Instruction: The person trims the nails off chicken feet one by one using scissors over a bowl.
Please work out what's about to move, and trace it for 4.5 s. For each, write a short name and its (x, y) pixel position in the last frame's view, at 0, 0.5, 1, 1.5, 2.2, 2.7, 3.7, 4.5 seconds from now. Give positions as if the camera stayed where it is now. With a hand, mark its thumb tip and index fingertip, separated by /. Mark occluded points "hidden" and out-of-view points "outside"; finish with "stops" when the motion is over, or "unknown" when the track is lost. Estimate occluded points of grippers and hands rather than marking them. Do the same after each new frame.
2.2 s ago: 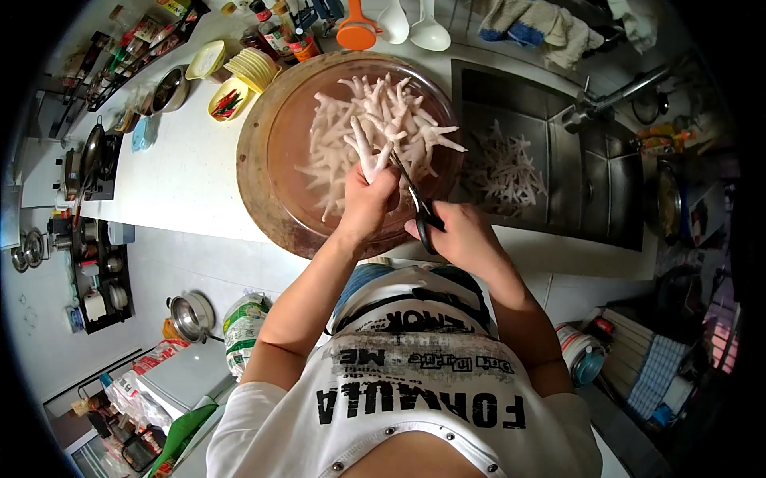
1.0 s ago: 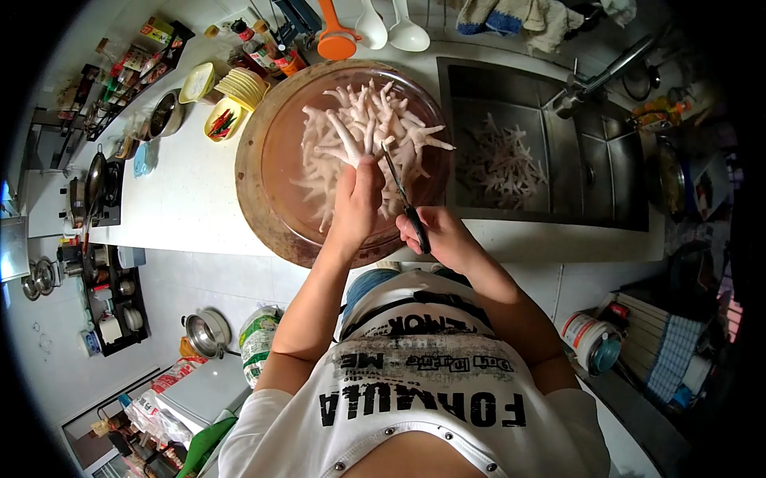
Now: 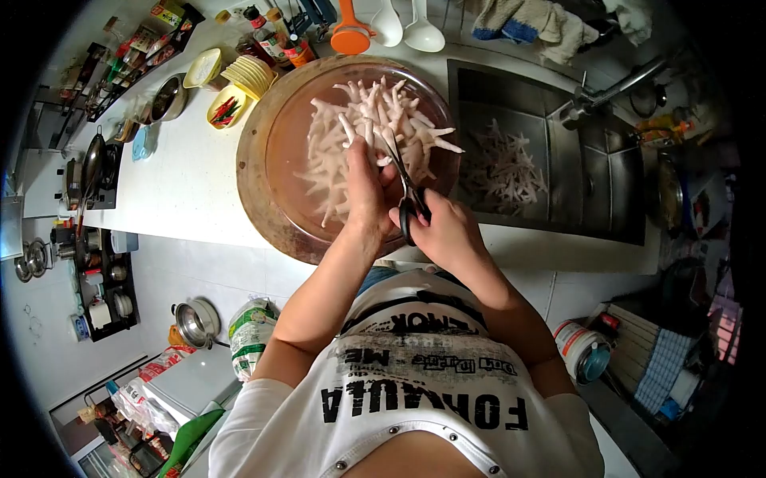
black-handled scissors: (407, 188) (408, 198) (405, 201) (412, 206) (475, 189) (535, 182) (415, 195) (409, 199)
raw chicken foot: (365, 148) (369, 149) (368, 153) (370, 154) (398, 153) hidden hidden hidden
raw chicken foot: hidden hidden hidden hidden hidden hidden (391, 179) (374, 190)
left hand: (354, 136)/(379, 155) (368, 146)/(385, 169) (369, 152)/(390, 166) (372, 150)/(388, 171) (403, 150)/(421, 174) (392, 165)/(413, 155) (384, 175)/(393, 176) (387, 194)/(384, 185)
right hand: (393, 215)/(418, 212) (404, 223)/(430, 225) (405, 224)/(425, 231) (408, 225)/(426, 227) (464, 204)/(459, 225) (531, 189)/(510, 210) (404, 216)/(430, 219) (401, 226)/(435, 223)

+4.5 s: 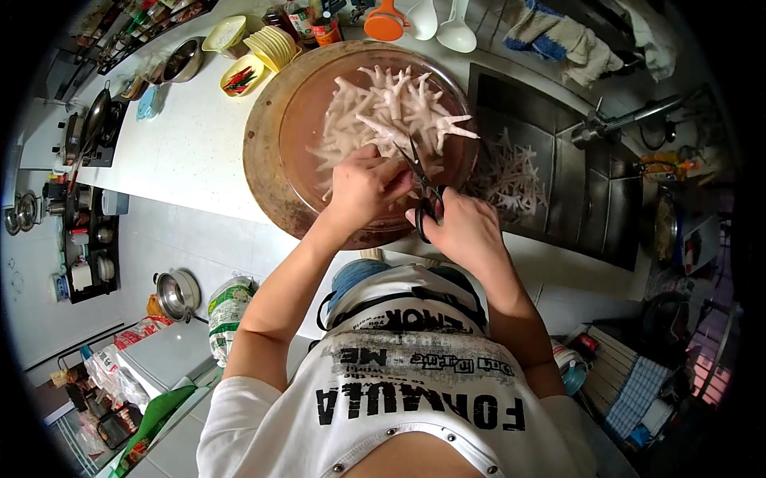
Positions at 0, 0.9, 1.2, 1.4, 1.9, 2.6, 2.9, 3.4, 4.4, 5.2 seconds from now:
black-handled scissors: (425, 188) (434, 184) (430, 184) (429, 190) (431, 189) (425, 192) (427, 191) (429, 204) (435, 205) (421, 205)
raw chicken foot: (393, 173) (388, 162) (397, 174) (397, 178) (383, 154) (389, 164) (392, 174) (395, 182) (380, 166) (380, 165)
left hand: (405, 179)/(404, 170) (403, 154)/(406, 155) (410, 174)/(409, 160) (405, 181)/(407, 164) (394, 156)/(396, 148) (406, 169)/(398, 165) (409, 177)/(395, 172) (406, 185)/(392, 182) (400, 168)/(403, 173) (397, 165)/(393, 187)

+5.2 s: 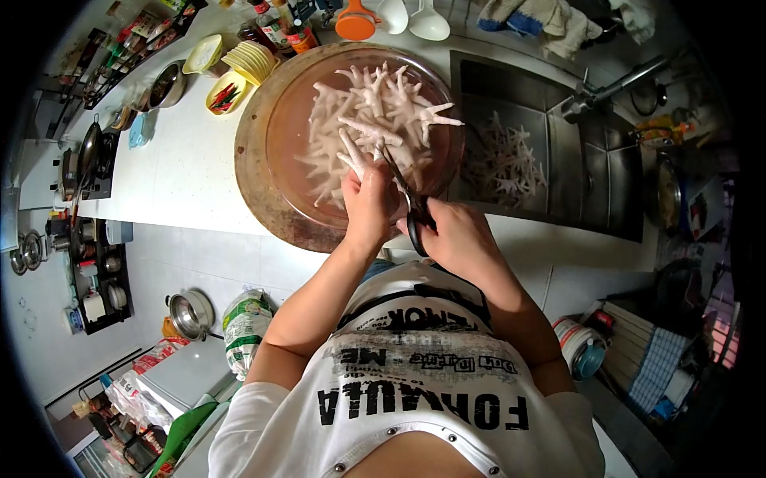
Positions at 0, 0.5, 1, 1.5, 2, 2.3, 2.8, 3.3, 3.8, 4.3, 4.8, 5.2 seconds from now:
black-handled scissors: (410, 200) (421, 196) (562, 173) (497, 162) (394, 155) (386, 156) (398, 171) (404, 171) (400, 166) (407, 166) (443, 116) (423, 131)
raw chicken foot: (372, 130) (372, 130) (372, 130) (369, 125) (340, 141) (343, 143) (356, 149) (358, 148) (364, 158) (373, 160) (380, 156) (381, 165)
left hand: (380, 162)/(379, 184) (360, 145)/(375, 171) (467, 179)/(460, 152) (403, 120)/(369, 126) (352, 131)/(362, 130) (360, 144)/(357, 142) (370, 160)/(363, 153) (374, 154)/(371, 152) (377, 158)/(369, 156) (381, 167)/(377, 159) (391, 166)/(383, 138) (398, 172)/(397, 166)
right hand: (406, 222)/(433, 220) (413, 219)/(432, 233) (553, 179)/(538, 195) (483, 180)/(478, 192) (386, 182)/(415, 180) (379, 187)/(415, 179) (401, 193)/(422, 193) (403, 192)/(425, 201) (398, 192)/(426, 187) (407, 183)/(427, 189) (413, 140)/(421, 140) (410, 160)/(417, 157)

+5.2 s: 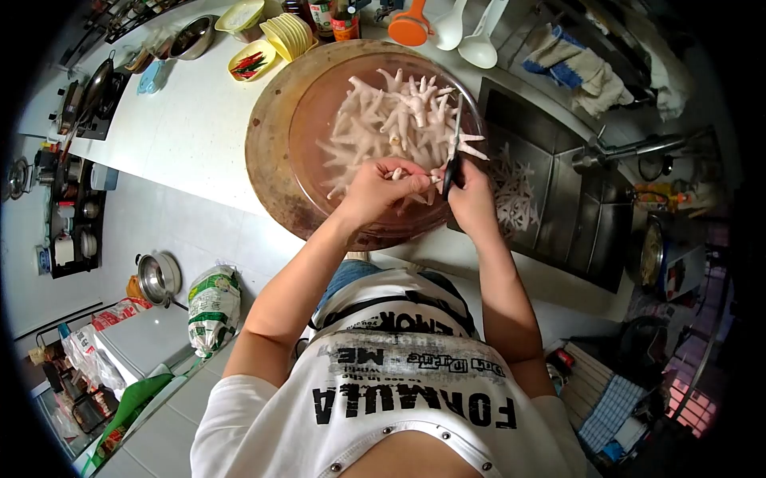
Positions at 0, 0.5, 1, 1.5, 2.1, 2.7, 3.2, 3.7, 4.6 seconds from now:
black-handled scissors: (454, 152) (438, 187) (437, 200) (437, 193) (423, 190) (426, 190) (466, 174) (469, 154) (566, 195)
raw chicken foot: (413, 176) (395, 168) (396, 169) (395, 165) (397, 175) (399, 172) (401, 160) (420, 175) hidden
left hand: (426, 187)/(425, 180) (415, 165)/(419, 169) (408, 180)/(409, 181) (403, 168)/(410, 163) (412, 177)/(420, 159) (412, 182)/(416, 161) (404, 168)/(404, 143) (409, 161)/(429, 188) (386, 169)/(374, 156)
right hand: (435, 177)/(441, 175) (425, 215)/(454, 210) (440, 223)/(458, 224) (424, 214)/(452, 216) (423, 216)/(447, 210) (425, 216)/(445, 218) (438, 191)/(448, 203) (435, 173)/(440, 166) (548, 201)/(535, 206)

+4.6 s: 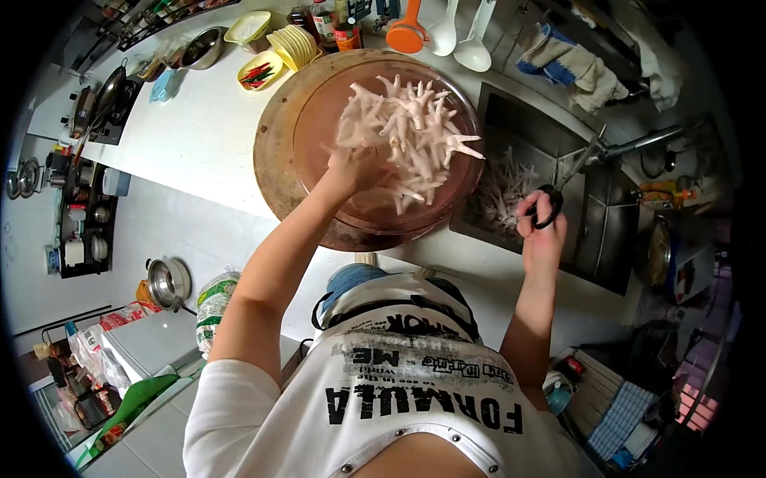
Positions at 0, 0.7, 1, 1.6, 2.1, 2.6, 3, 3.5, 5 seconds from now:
black-handled scissors: (560, 186) (440, 159) (430, 163) (449, 156) (432, 172) (435, 183) (435, 193) (450, 184) (454, 215)
raw chicken foot: hidden (405, 176) (407, 167) (404, 154) (395, 148) (401, 154) (399, 159) (408, 164) (410, 192)
left hand: (387, 171)/(376, 159) (381, 136)/(400, 146) (376, 132)/(409, 135) (418, 158)/(424, 150) (414, 147)/(416, 150) (409, 165)/(402, 167) (407, 174)/(404, 177) (413, 169)/(417, 169) (418, 182)/(422, 186)
right hand: (543, 193)/(530, 199) (417, 181)/(422, 178) (423, 186)/(428, 179) (438, 164)/(432, 174) (416, 194)/(445, 195) (429, 200)/(457, 191) (442, 210)/(460, 209) (441, 203)/(470, 201) (465, 235)/(479, 232)

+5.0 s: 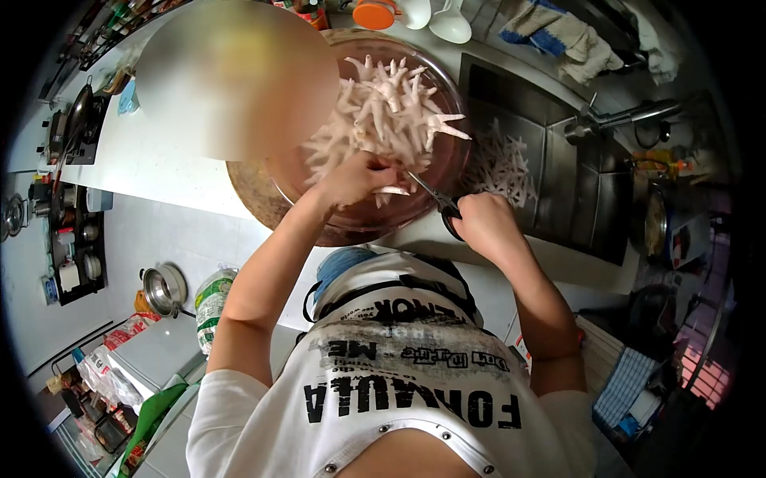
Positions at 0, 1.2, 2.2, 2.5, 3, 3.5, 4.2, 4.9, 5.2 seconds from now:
black-handled scissors: (440, 203) (411, 171) (427, 185) (430, 185) (435, 188) (411, 185) (411, 189) (509, 182) (546, 189)
raw chicken foot: (391, 183) (375, 158) (401, 171) (397, 168) (380, 160) (381, 167) (387, 169) (489, 162) hidden
left hand: (398, 172)/(404, 175) (388, 155)/(389, 153) (388, 167)/(400, 163) (388, 156)/(400, 157) (381, 155)/(385, 149) (391, 174)/(382, 163) (394, 175)/(386, 163) (476, 187)/(485, 134) (383, 172)/(394, 164)
right hand: (454, 223)/(469, 220) (397, 198)/(432, 192) (419, 203)/(442, 217) (422, 201)/(444, 220) (420, 207)/(444, 221) (409, 213)/(434, 209) (414, 214)/(433, 212) (492, 186)/(499, 186) (532, 192)/(532, 210)

